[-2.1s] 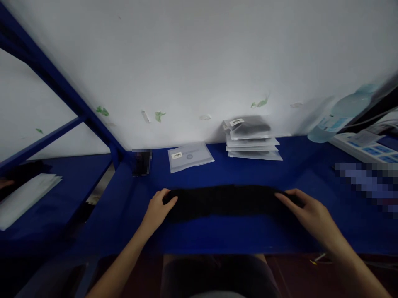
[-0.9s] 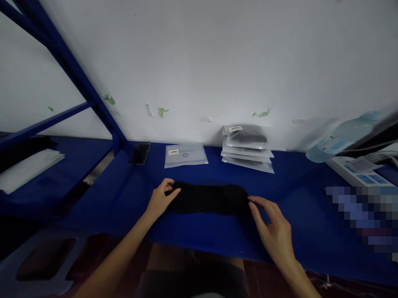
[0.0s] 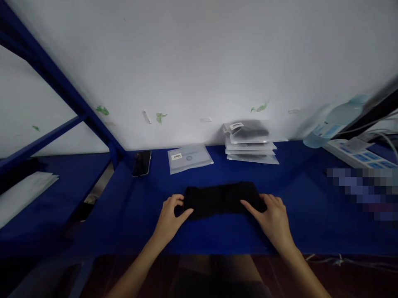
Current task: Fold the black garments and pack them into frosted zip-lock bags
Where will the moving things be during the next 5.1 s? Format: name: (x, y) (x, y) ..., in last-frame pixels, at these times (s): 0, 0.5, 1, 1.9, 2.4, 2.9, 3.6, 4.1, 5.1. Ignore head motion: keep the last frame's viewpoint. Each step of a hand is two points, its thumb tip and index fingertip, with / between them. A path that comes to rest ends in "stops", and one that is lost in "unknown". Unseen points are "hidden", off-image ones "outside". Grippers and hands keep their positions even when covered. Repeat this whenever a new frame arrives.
black garment: (220, 199) (224, 200) (218, 202) (219, 202) (216, 202) (229, 205) (215, 217) (226, 207) (223, 195)
frosted zip-lock bag with barcode label: (190, 158) (190, 158) (190, 158) (190, 156) (197, 172) (203, 181) (203, 181) (208, 181) (204, 182)
left hand: (190, 208)/(184, 199) (204, 208)/(199, 211) (198, 205)/(199, 209) (185, 166)/(186, 167) (191, 188)/(193, 191) (200, 204)/(203, 204) (204, 194)/(205, 199) (206, 202)/(208, 206) (206, 199)/(206, 202)
right hand: (243, 201)/(255, 198) (241, 199)/(249, 195) (209, 222)/(208, 206) (242, 209)/(242, 203) (224, 206)/(231, 205) (239, 203)/(246, 208) (225, 210)/(229, 212) (233, 195)/(239, 198) (232, 189)/(225, 196)

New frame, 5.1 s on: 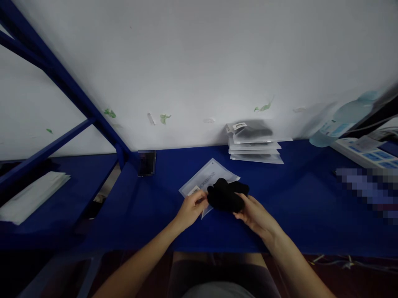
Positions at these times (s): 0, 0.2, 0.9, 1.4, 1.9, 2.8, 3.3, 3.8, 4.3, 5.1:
black garment: (226, 195) (225, 200) (224, 194) (212, 190) (210, 187) (204, 192) (209, 189) (209, 188) (211, 189) (265, 123)
frosted zip-lock bag with barcode label: (208, 182) (207, 181) (205, 183) (206, 188) (209, 186) (204, 190) (208, 188) (210, 190) (210, 191) (262, 127)
left hand: (210, 199)/(210, 202) (207, 195)/(205, 201) (211, 202)/(214, 207) (210, 202)/(211, 208) (206, 202)/(208, 207) (237, 196)/(235, 196) (197, 204)/(207, 200) (181, 203)/(183, 199) (192, 193)/(184, 191) (186, 189)/(189, 194)
right hand: (235, 190)/(229, 196) (226, 196)/(227, 189) (222, 192)/(226, 189) (214, 191)/(217, 203) (226, 193)/(219, 196) (239, 197)/(236, 193) (242, 195)/(239, 192) (249, 195)/(244, 191) (227, 188)/(236, 186) (280, 127)/(287, 129)

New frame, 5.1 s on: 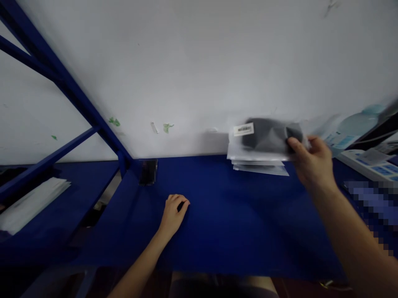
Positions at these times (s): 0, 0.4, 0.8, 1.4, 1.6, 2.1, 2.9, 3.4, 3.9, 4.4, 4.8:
black garment: (269, 136) (260, 135) (263, 134) stops
frosted zip-lock bag with barcode label: (266, 139) (257, 137) (261, 136) stops
left hand: (187, 201)/(190, 205) (187, 200)/(190, 205) (187, 201)/(190, 206) (187, 201)/(189, 197) (192, 206)/(188, 189) stops
right hand: (285, 140)/(291, 141) (274, 133)/(285, 135) (287, 131)/(297, 129) (247, 197)/(246, 186) (247, 196)/(247, 185) (247, 197)/(246, 184) (247, 195)/(246, 184) stops

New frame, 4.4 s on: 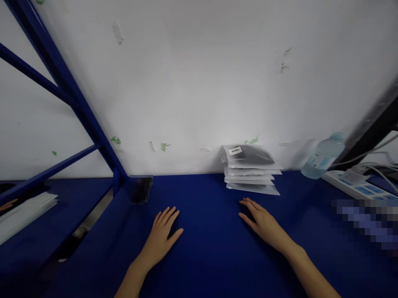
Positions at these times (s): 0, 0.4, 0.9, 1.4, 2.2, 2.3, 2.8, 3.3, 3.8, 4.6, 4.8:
left hand: (181, 228)/(181, 210) (179, 229)/(180, 211) (179, 229)/(180, 211) (179, 229)/(181, 212) (178, 230)/(181, 212) (178, 230)/(180, 211) (175, 226)/(179, 213) (175, 225)/(172, 233) stops
right hand: (240, 213)/(239, 202) (240, 213)/(239, 202) (240, 214)/(238, 202) (240, 215)/(238, 203) (240, 216)/(238, 203) (241, 216)/(238, 203) (241, 215)/(239, 204) (246, 213)/(248, 218) stops

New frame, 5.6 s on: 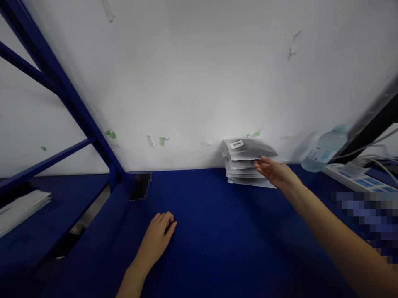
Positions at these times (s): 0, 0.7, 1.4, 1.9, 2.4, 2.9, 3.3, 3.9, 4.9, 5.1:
black garment: (234, 169) (210, 193) (206, 206) (207, 204) (208, 207) (208, 206) (209, 207) (208, 212) (209, 233) (209, 238)
frosted zip-lock bag with barcode label: (232, 170) (209, 194) (204, 207) (206, 205) (208, 209) (208, 208) (209, 209) (209, 210) (196, 191) (186, 182)
left hand: (176, 221)/(173, 229) (183, 222)/(182, 208) (185, 225)/(190, 223) (184, 231)/(190, 230) (178, 227)/(182, 227) (173, 222)/(178, 223) (174, 222)/(178, 223) (181, 226)/(185, 228) (179, 193)/(181, 200) (170, 183)/(172, 189)

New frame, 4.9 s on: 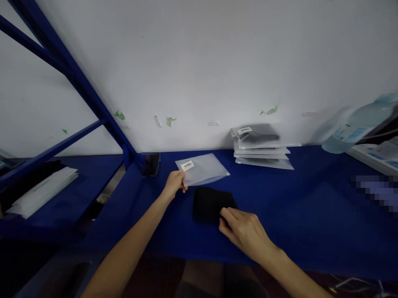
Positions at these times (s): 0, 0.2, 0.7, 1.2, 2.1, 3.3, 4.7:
black garment: (213, 205) (213, 209) (209, 208) (214, 198) (222, 198) (220, 213) (213, 205)
frosted zip-lock bag with barcode label: (202, 170) (193, 161) stops
left hand: (187, 171)/(188, 178) (178, 163)/(180, 168) (194, 200)/(196, 197) (181, 194)/(179, 195) (174, 190)/(173, 187) (168, 217)/(174, 208) (170, 173)/(171, 170)
right hand: (224, 216)/(227, 225) (224, 223)/(225, 232) (200, 219)/(206, 197) (245, 196)/(248, 183) (284, 188)/(285, 186) (265, 220)/(258, 212) (232, 172)/(232, 170)

